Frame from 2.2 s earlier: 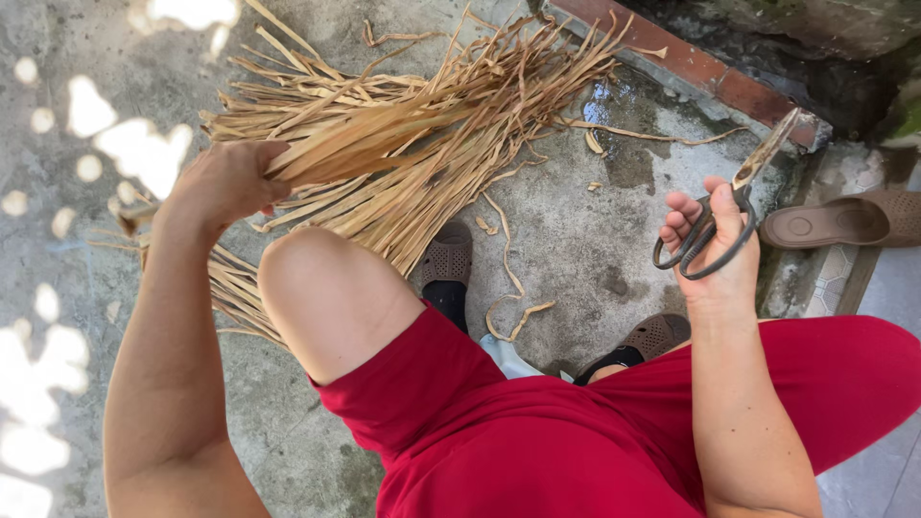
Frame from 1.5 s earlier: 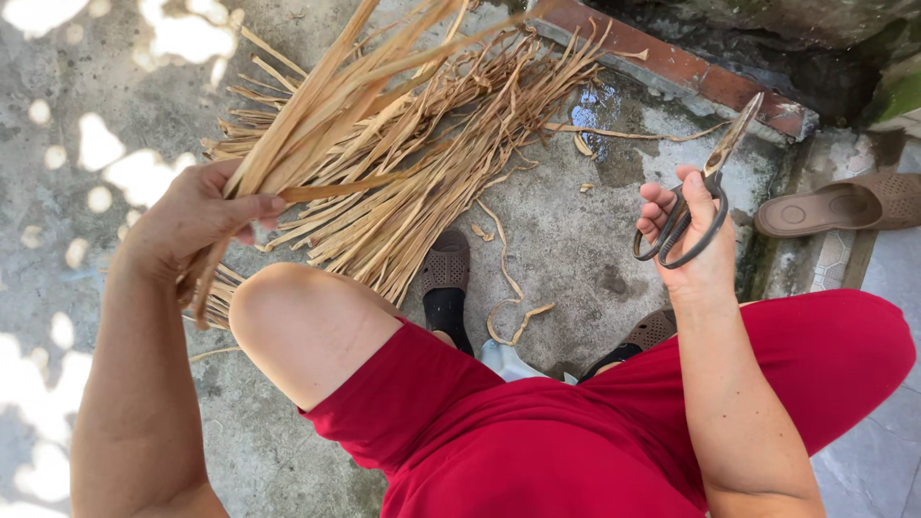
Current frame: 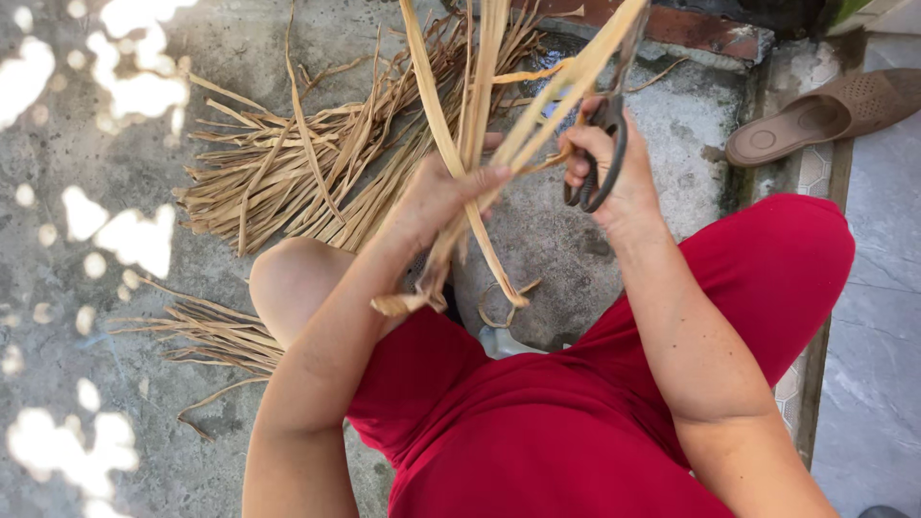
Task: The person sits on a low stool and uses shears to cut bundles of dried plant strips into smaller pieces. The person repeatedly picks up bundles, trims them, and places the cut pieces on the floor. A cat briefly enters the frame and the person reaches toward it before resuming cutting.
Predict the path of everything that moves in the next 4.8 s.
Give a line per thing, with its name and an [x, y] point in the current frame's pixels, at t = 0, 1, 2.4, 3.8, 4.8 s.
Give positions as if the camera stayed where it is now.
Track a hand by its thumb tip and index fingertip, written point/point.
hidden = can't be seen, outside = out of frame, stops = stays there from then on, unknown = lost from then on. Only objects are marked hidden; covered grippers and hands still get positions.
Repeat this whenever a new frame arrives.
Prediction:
black-handled metal shears: [610, 115] [654, 144] [652, 143] [678, 147] [676, 156]
bundle of long dried plant strips: [472, 151] [431, 90] [433, 77] [445, 98] [411, 66]
left hand: [504, 174]/[500, 148] [475, 83]/[456, 63] [493, 66]/[491, 66] [518, 87]/[521, 85] [496, 83]/[494, 68]
right hand: [576, 131]/[587, 112] [608, 153]/[630, 136] [587, 151]/[628, 131] [659, 124]/[655, 120] [602, 156]/[644, 138]

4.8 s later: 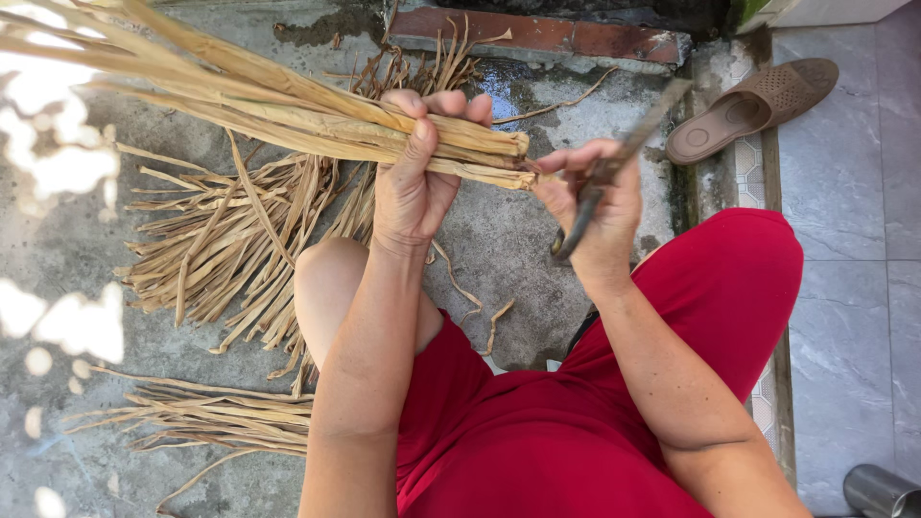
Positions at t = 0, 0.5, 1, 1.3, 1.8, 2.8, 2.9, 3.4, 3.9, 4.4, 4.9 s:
black-handled metal shears: [607, 173] [647, 164] [547, 200] [550, 180] [547, 182] [606, 164] [603, 160] [585, 159] [558, 192] [492, 226] [476, 308]
bundle of long dried plant strips: [338, 122] [348, 133] [305, 164] [329, 159] [328, 158] [330, 164] [330, 163] [361, 156] [367, 136] [397, 118] [370, 120]
left hand: [425, 128]/[421, 113] [445, 130]/[436, 115] [375, 113]/[370, 109] [426, 126]/[418, 120] [429, 122]/[425, 119] [420, 128]/[418, 130] [427, 130]/[425, 130] [450, 138]/[448, 137] [481, 151]/[485, 156] [457, 146]/[465, 151] [353, 62]/[377, 58]
right hand: [540, 180]/[575, 159] [573, 164]/[624, 143] [513, 223]/[524, 190] [519, 194]/[523, 180] [517, 195]/[522, 202] [586, 163]/[572, 153] [571, 165]/[573, 151] [536, 174]/[549, 152] [519, 187]/[537, 152] [483, 240]/[494, 218] [471, 329]/[479, 296]

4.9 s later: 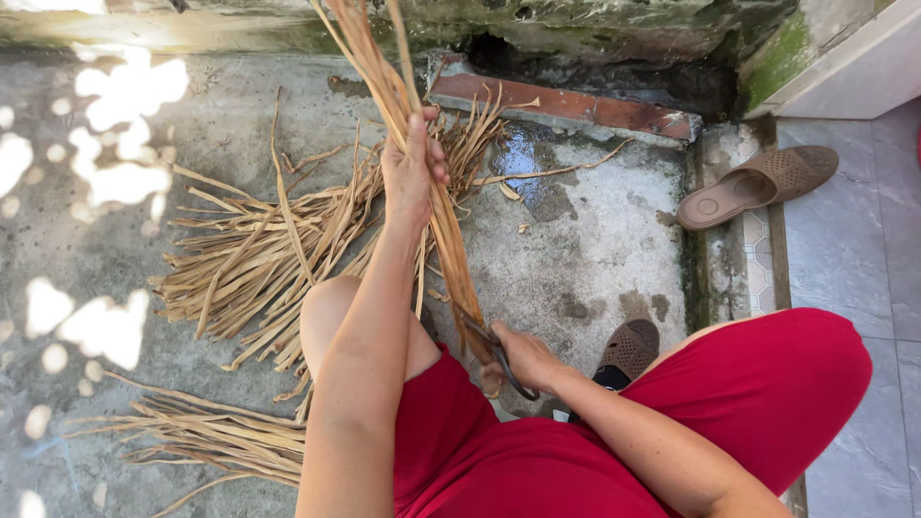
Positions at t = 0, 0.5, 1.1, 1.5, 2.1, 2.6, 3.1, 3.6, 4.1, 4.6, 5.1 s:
black-handled metal shears: [492, 348] [602, 251] [585, 218] [584, 222] [577, 237] [579, 237] [656, 205] [664, 198] [625, 218] [670, 222] [592, 237]
bundle of long dried plant strips: [420, 165] [457, 188] [480, 213] [481, 220] [461, 216] [468, 217] [443, 225] [433, 238] [454, 258] [441, 248] [463, 261]
left hand: [413, 117]/[433, 115] [465, 167]/[501, 172] [502, 202]/[495, 242] [505, 209]/[495, 249] [484, 203]/[481, 232] [489, 212]/[481, 244] [467, 224]/[470, 231] [453, 238]/[464, 241] [476, 265]/[459, 296] [468, 240]/[457, 259] [499, 257]/[494, 251]
right hand: [485, 368]/[496, 337] [570, 286]/[581, 247] [562, 254]/[589, 210] [557, 256]/[585, 216] [553, 267]/[575, 226] [553, 264]/[575, 231] [611, 231]/[637, 190] [636, 226]/[632, 196] [596, 247]/[600, 221] [639, 254]/[630, 222] [567, 265]/[580, 238]

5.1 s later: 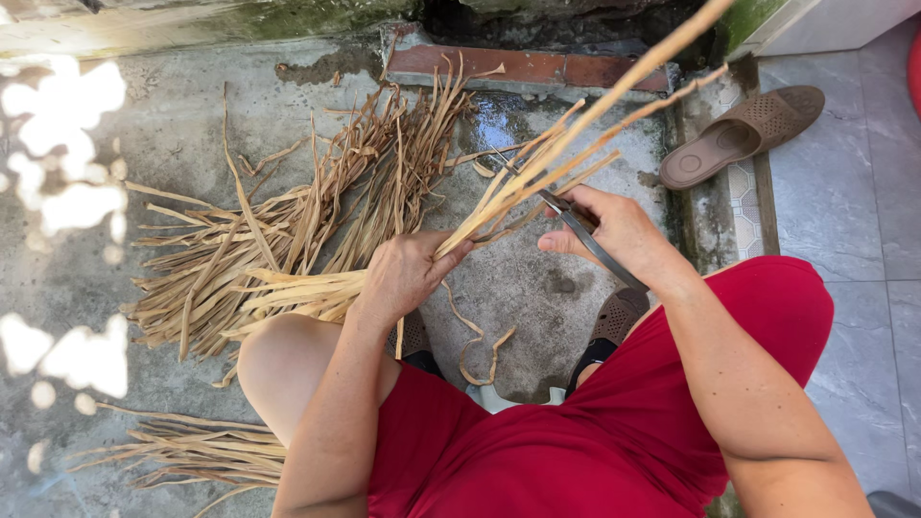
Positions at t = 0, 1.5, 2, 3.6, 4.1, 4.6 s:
black-handled metal shears: [566, 213] [642, 164] [674, 150] hidden hidden [669, 192]
bundle of long dried plant strips: [432, 255] [430, 247] [421, 245] [263, 333] [129, 513] [198, 448]
left hand: [468, 246]/[464, 239] [453, 239]/[439, 245] [450, 237]/[445, 230] [363, 240]/[363, 227] [188, 464]/[169, 484] [288, 418]/[241, 446]
right hand: [541, 247]/[554, 215] [609, 189]/[610, 159] [632, 158]/[639, 148] unknown

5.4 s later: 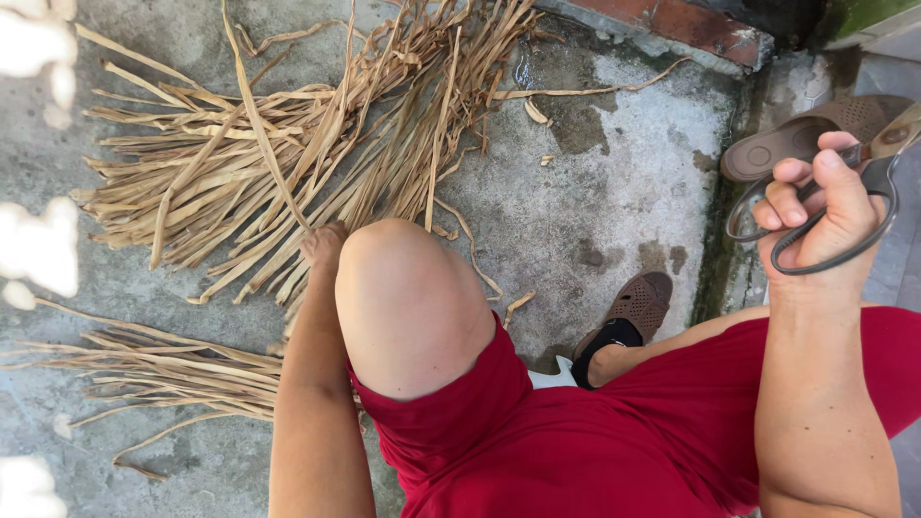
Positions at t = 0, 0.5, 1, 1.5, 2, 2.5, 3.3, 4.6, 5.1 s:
black-handled metal shears: [849, 176] [852, 166] [879, 176] [885, 180] [778, 170] [707, 177] [779, 199] [705, 189] [774, 183]
thick bundle of dried plant strips: [381, 165] [336, 162] [339, 172] [284, 140] [261, 65] [346, 84] [434, 93] [450, 102] [448, 91]
left hand: [339, 224]/[334, 220] [309, 225]/[304, 196] [321, 256]/[315, 230] [287, 206]/[278, 191] outside [318, 40]/[295, 21] [421, 61]/[403, 44] [459, 80]/[447, 64] [405, 57]/[422, 63]
right hand: [827, 164]/[832, 158] [837, 141]/[845, 134] [861, 153]/[868, 142] [871, 154]/[877, 146] [749, 174]/[726, 154] [648, 192]/[676, 163] [724, 211]/[739, 174] [629, 189]/[680, 182] [695, 183]/[744, 171]

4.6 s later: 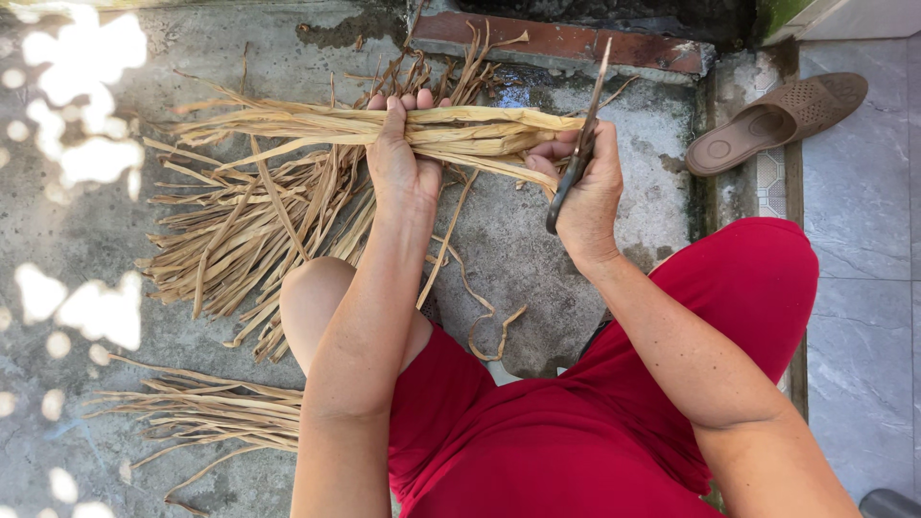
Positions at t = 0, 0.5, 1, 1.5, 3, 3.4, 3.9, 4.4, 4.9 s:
black-handled metal shears: [583, 144] [625, 125] [545, 189] [600, 160] [611, 121] [698, 116] [576, 187] [566, 173] [569, 160]
thick bundle of dried plant strips: [403, 129] [404, 124] [440, 114] [449, 104] [475, 107] [409, 96] [382, 84] [381, 87] [412, 103]
left hand: [389, 102]/[381, 94] [352, 95]/[368, 99] [383, 89]/[407, 95] [390, 84]/[409, 84] [422, 96]/[446, 85] [345, 86]/[359, 71] [302, 81]/[311, 66] [306, 79]/[311, 61] [353, 88]/[361, 76]
right hand: [527, 157]/[561, 142] [570, 139]/[599, 121] [503, 175]/[531, 164] [552, 141]/[582, 131] [544, 116]/[580, 104] [647, 96]/[672, 84] [528, 200]/[548, 164] [520, 203]/[548, 166] [525, 185]/[553, 149]

